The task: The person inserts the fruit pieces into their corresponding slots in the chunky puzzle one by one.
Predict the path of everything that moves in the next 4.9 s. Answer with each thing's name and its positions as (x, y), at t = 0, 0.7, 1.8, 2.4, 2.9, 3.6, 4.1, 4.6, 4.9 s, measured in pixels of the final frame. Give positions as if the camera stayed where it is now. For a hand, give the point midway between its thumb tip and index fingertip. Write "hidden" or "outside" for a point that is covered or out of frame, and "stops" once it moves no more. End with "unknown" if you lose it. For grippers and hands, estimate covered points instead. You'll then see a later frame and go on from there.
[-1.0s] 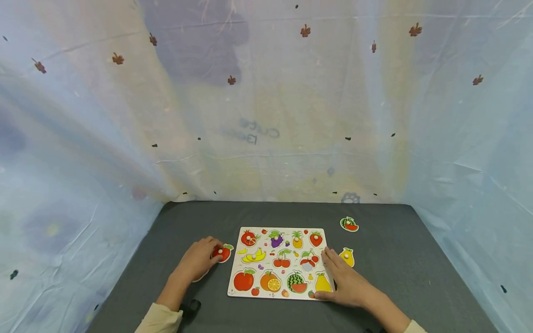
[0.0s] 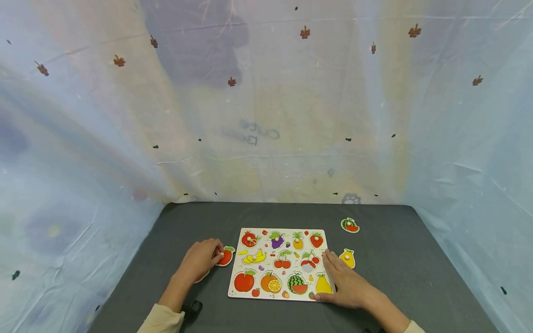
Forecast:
red apple puzzle piece: (224, 256) (235, 267) (245, 279) stops
left hand: (219, 258) (228, 268) (239, 280) stops

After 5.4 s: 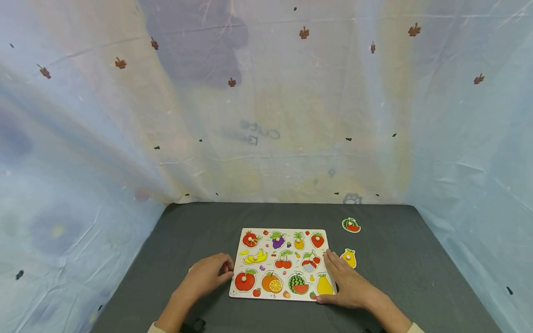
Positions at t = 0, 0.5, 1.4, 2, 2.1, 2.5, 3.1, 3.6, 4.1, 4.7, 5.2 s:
orange fruit puzzle piece: hidden hidden (201, 272) (201, 272) (201, 272) (203, 270) (214, 265) (228, 264) (241, 270) (257, 275) (267, 280)
left hand: (229, 276) (218, 276) (198, 273) (195, 275) (195, 275) (197, 273) (210, 266) (225, 266) (239, 269) (254, 275) (263, 280)

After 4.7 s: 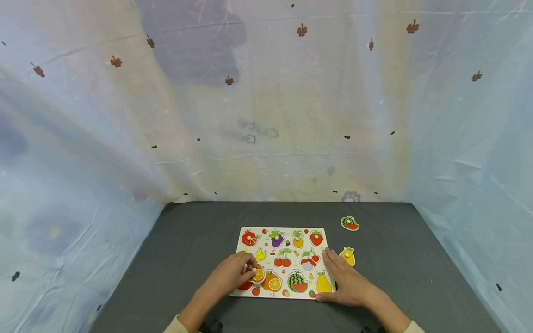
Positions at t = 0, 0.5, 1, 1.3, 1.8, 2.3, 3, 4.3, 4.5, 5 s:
orange fruit puzzle piece: (256, 274) (266, 279) (271, 281) stops
left hand: (253, 274) (262, 279) (266, 281) (267, 282) (267, 283) (267, 279) (255, 266) (247, 276) stops

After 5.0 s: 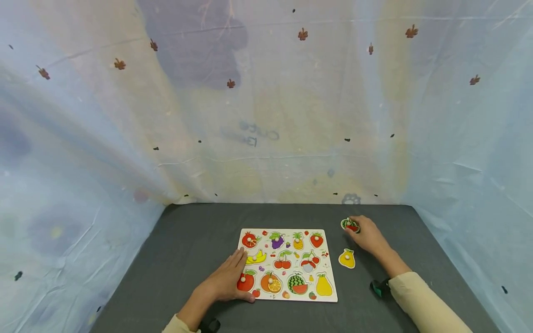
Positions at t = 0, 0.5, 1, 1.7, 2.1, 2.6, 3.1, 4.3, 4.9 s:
watermelon puzzle piece: (350, 225) (350, 225) (350, 226) (348, 228) (345, 231) (340, 234) (336, 238) (323, 250) (314, 259)
right hand: (345, 225) (346, 226) (347, 226) (346, 229) (343, 232) (337, 236) (333, 240) (320, 253) (311, 262)

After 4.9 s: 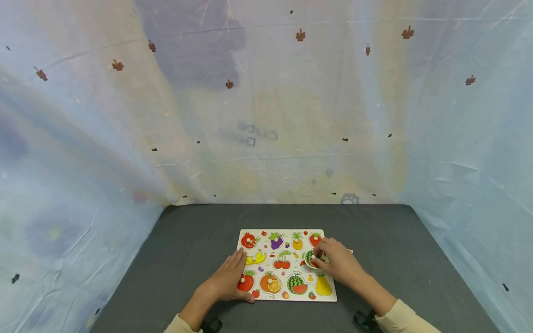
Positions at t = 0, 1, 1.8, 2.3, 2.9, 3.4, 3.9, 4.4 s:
watermelon puzzle piece: (313, 259) (301, 275) (296, 282) stops
right hand: (311, 262) (298, 277) (293, 285) (292, 286) (293, 286) (296, 285) (304, 278) (315, 271)

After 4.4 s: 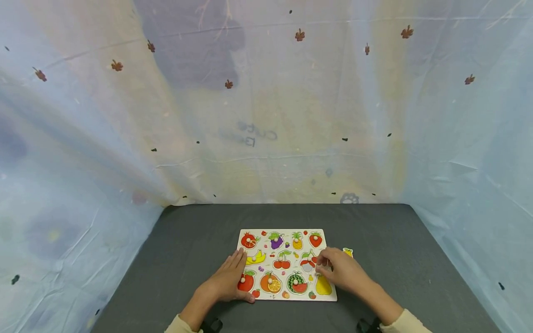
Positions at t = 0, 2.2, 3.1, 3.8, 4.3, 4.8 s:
yellow pear puzzle piece: (348, 253) (345, 258) (338, 261) (328, 269) (324, 279) (323, 284)
right hand: (315, 270) (343, 260) (336, 263) (326, 271) (322, 280) (320, 285)

